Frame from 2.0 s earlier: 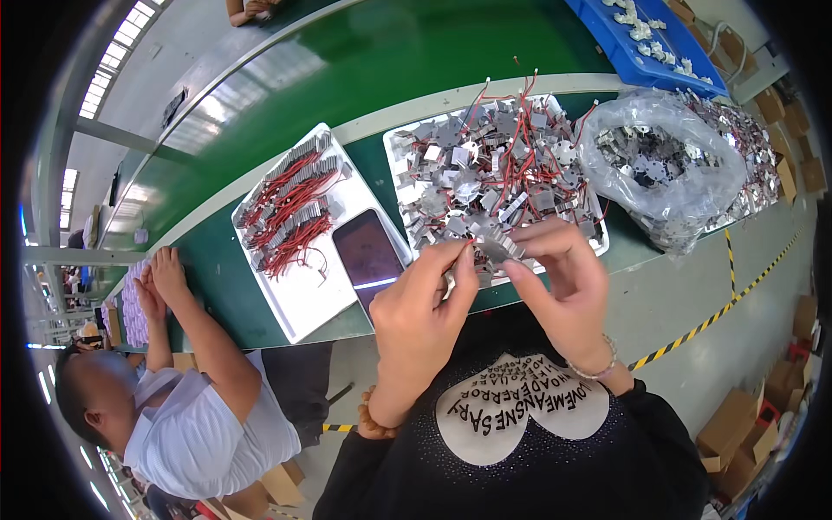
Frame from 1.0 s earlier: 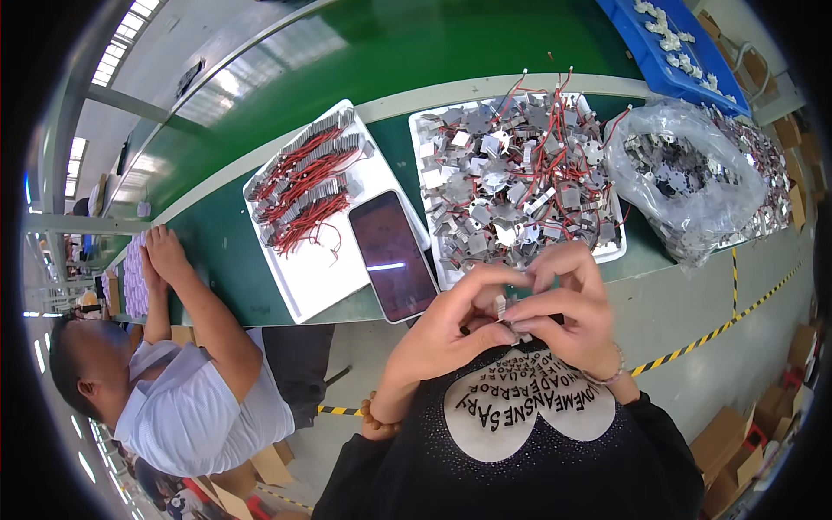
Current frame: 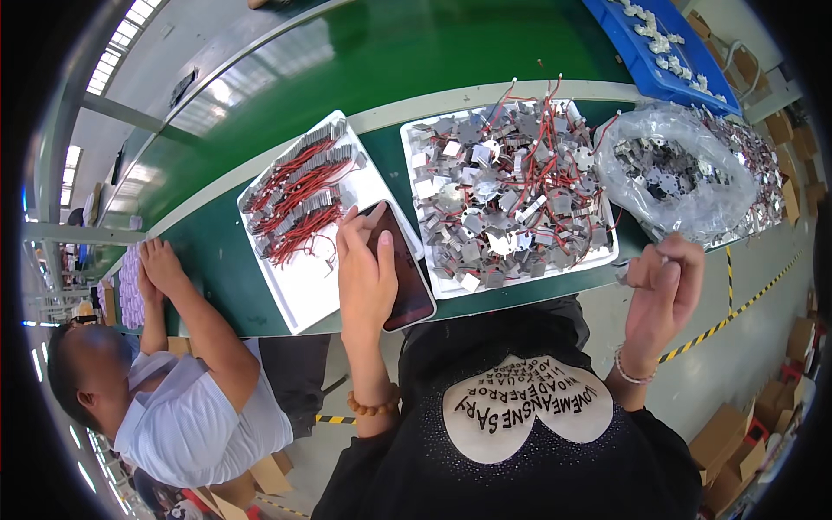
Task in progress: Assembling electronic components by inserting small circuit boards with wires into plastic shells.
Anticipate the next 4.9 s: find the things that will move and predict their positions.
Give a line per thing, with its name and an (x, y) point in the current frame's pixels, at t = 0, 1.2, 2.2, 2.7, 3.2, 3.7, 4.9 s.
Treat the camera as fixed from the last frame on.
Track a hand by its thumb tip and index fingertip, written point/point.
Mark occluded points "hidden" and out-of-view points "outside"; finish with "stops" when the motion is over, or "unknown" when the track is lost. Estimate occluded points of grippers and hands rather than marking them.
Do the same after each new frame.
silver finned heat sink: (625, 277) (629, 241) (622, 226) (601, 206) (604, 208) (606, 209) (470, 149)
small square board with red wires: (632, 283) (616, 240) (612, 232) (596, 207) (593, 212) (592, 212) (458, 152)
left hand: (384, 234)/(369, 221) (380, 297)/(353, 273) (371, 300)/(340, 264) (369, 300)/(340, 266) (362, 296)/(335, 266) (365, 292)/(342, 262) (329, 287)/(322, 271)
right hand: (668, 265)/(661, 250) (682, 241)/(673, 227) (669, 206)/(664, 201) (613, 210)/(618, 204) (611, 221)/(621, 210) (607, 223)/(619, 208) (523, 157)/(496, 150)

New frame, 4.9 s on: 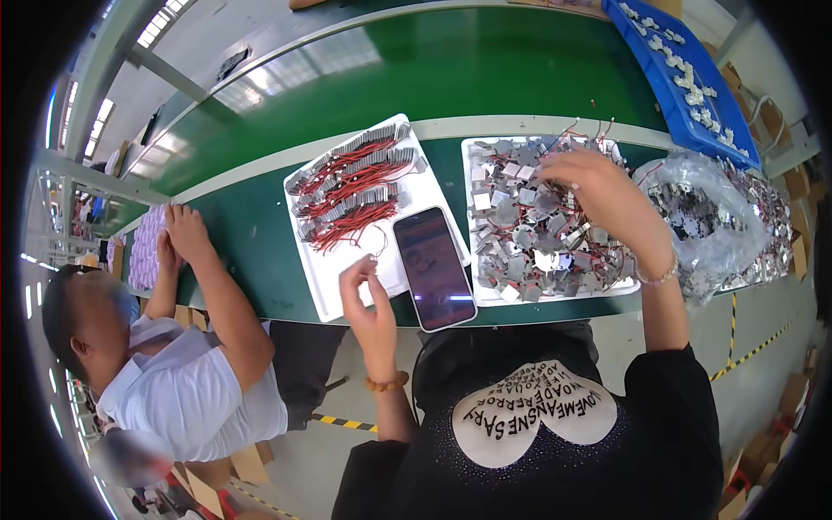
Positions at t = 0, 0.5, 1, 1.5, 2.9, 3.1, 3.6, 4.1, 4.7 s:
small square board with red wires: (372, 255) (380, 241) (368, 265) (462, 280) (541, 272) (534, 289) (556, 310) (541, 304) (581, 290)
silver finned heat sink: hidden hidden hidden (689, 217) (560, 294) (544, 281) (546, 319) (532, 317) (570, 288)
left hand: (373, 278)/(369, 261) (356, 235)/(358, 227) (369, 269)/(379, 246) (463, 284)/(460, 274) (548, 294)/(552, 261) (536, 297)/(503, 224) (535, 320)/(535, 311) (524, 323)/(529, 306) (508, 295)/(516, 274)
right hand: (575, 185)/(554, 176) (713, 211)/(714, 198) (686, 232)/(688, 215) (692, 227)/(698, 218) (570, 305)/(575, 270) (555, 313)/(560, 291) (632, 280)/(626, 275) (567, 313)/(566, 290) (599, 291)/(589, 277)

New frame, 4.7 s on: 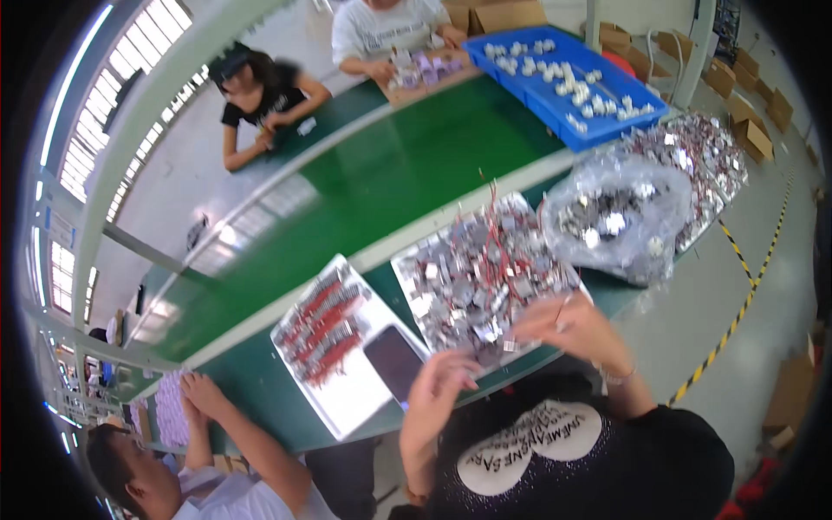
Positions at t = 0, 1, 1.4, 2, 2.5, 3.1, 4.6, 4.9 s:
small square board with red wires: (511, 346) (478, 243) hidden hidden hidden hidden hidden hidden
silver finned heat sink: (501, 348) (475, 250) hidden hidden hidden hidden hidden hidden
small square board with red wires: hidden hidden hidden hidden hidden hidden (337, 374) (316, 369)
left hand: (462, 372)/(465, 352) (374, 387)/(386, 382) (371, 380)/(382, 372) (151, 32)/(153, 17) (127, 70)/(143, 83) (120, 110)/(106, 93) (344, 381)/(335, 378) (318, 370)/(315, 372)
right hand: (528, 338)/(513, 332) (484, 252)/(483, 246) (511, 252)/(502, 223) (621, 219)/(624, 199) (619, 219)/(621, 210) (619, 221)/(620, 217) (623, 213)/(624, 212) (609, 230)/(608, 210)

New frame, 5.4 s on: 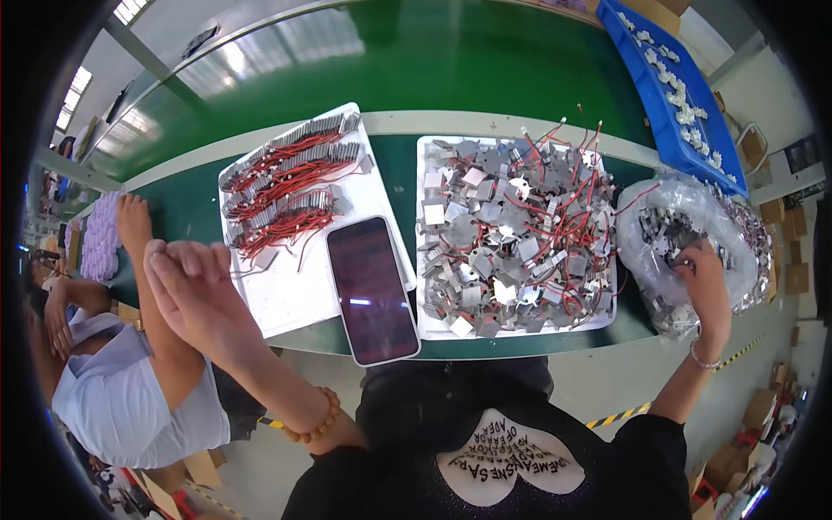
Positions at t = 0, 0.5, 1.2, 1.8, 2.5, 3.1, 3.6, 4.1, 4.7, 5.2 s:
small square board with red wires: (264, 260) (367, 315) (479, 322) (471, 319) (481, 335) (475, 345) (493, 344) (594, 224) hidden hidden
silver finned heat sink: (679, 261) (692, 249) (500, 307) (486, 313) (490, 337) (461, 347) (500, 356) (588, 220) hidden hidden
left hand: (159, 260)/(170, 236) (363, 316)/(367, 283) (479, 331)/(471, 320) (477, 324)/(473, 317) (493, 365)/(492, 301) (475, 357)/(470, 341) (493, 369)/(488, 312) (399, 327)/(410, 302) (283, 284)/(283, 272) (297, 274)/(290, 271)
right hand: (682, 272)/(684, 262) (691, 274)/(706, 248) (509, 338)/(520, 311) (502, 342)/(504, 336) (501, 363)/(503, 343) (562, 317)/(572, 301) (527, 349)/(522, 330) (607, 242)/(608, 226) (598, 284)/(602, 254) (636, 278)/(640, 258)

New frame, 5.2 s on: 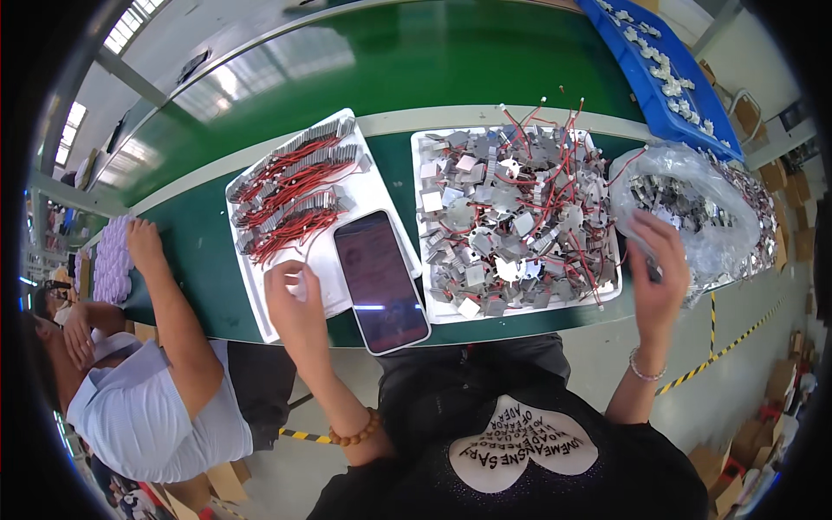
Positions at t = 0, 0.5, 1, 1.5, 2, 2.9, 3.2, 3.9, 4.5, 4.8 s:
small square board with red wires: (296, 272) (280, 296) (344, 305) (369, 312) (420, 312) (487, 306) (489, 305) (482, 314) (479, 290) (522, 299)
silver finned heat sink: hidden hidden hidden hidden (678, 215) (523, 299) (492, 320) (486, 330) (478, 300) (498, 321)
left hand: (306, 272)/(300, 270) (221, 284)/(224, 276) (305, 287)/(302, 287) (358, 297)/(349, 295) (430, 309)/(421, 300) (504, 301)/(498, 289) (482, 297)/(477, 251) (460, 262)/(480, 275) (450, 262)/(461, 263) (487, 305)/(486, 283)
right hand: (637, 244)/(637, 222) (651, 229)/(660, 224) (651, 222)/(661, 220) (648, 213)/(661, 217) (678, 220)/(682, 213) (523, 326)/(546, 306) (504, 347)/(522, 322) (497, 307)/(512, 273) (483, 334)/(495, 282) (497, 337)/(509, 308)

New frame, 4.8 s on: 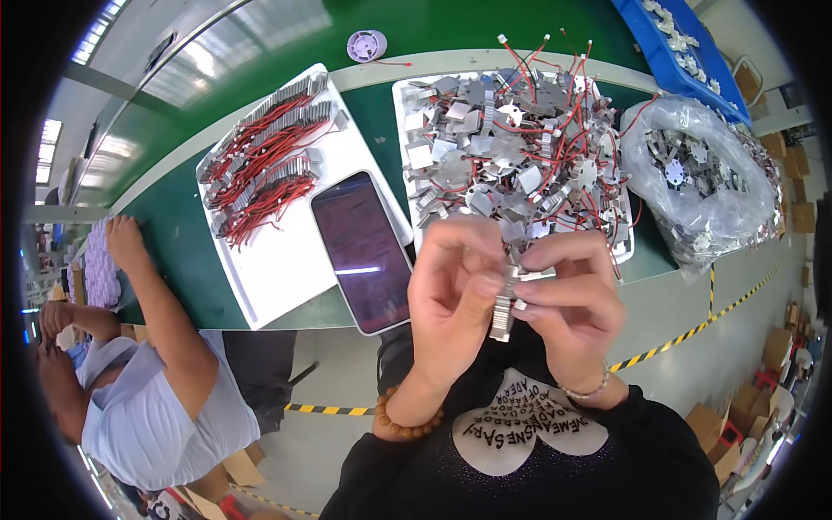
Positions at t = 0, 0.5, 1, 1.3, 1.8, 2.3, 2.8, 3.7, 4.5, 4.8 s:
small square board with red wires: (533, 274) (514, 360) (529, 276) (516, 337) (468, 261) (512, 279) (519, 294) hidden (484, 322) (476, 312)
silver finned heat sink: (504, 302) (498, 374) (554, 273) hidden hidden hidden hidden hidden (461, 310) (466, 307)
lilac round plastic shell with wire: (367, 45) (367, 45) (348, 45) (342, 32) (518, 159) (510, 249) (513, 252) (547, 270) (443, 308) (449, 315)
left hand: (492, 286)/(488, 254) (515, 374)/(507, 352) (355, 73)/(360, 39) (351, 52)/(350, 28) (458, 172)/(479, 146) (442, 258)/(479, 188) (455, 253)/(489, 199) (525, 327)/(509, 287) (325, 257)/(365, 246) (318, 270)/(360, 252)
right hand: (504, 317)/(517, 286) (530, 353)/(534, 328) (570, 424)/(579, 399) (527, 335)/(509, 329) (491, 281)/(503, 252) (507, 288)/(526, 267) (514, 297)/(533, 281) (526, 301)/(529, 290) (467, 343)/(477, 299) (468, 343)/(475, 310)

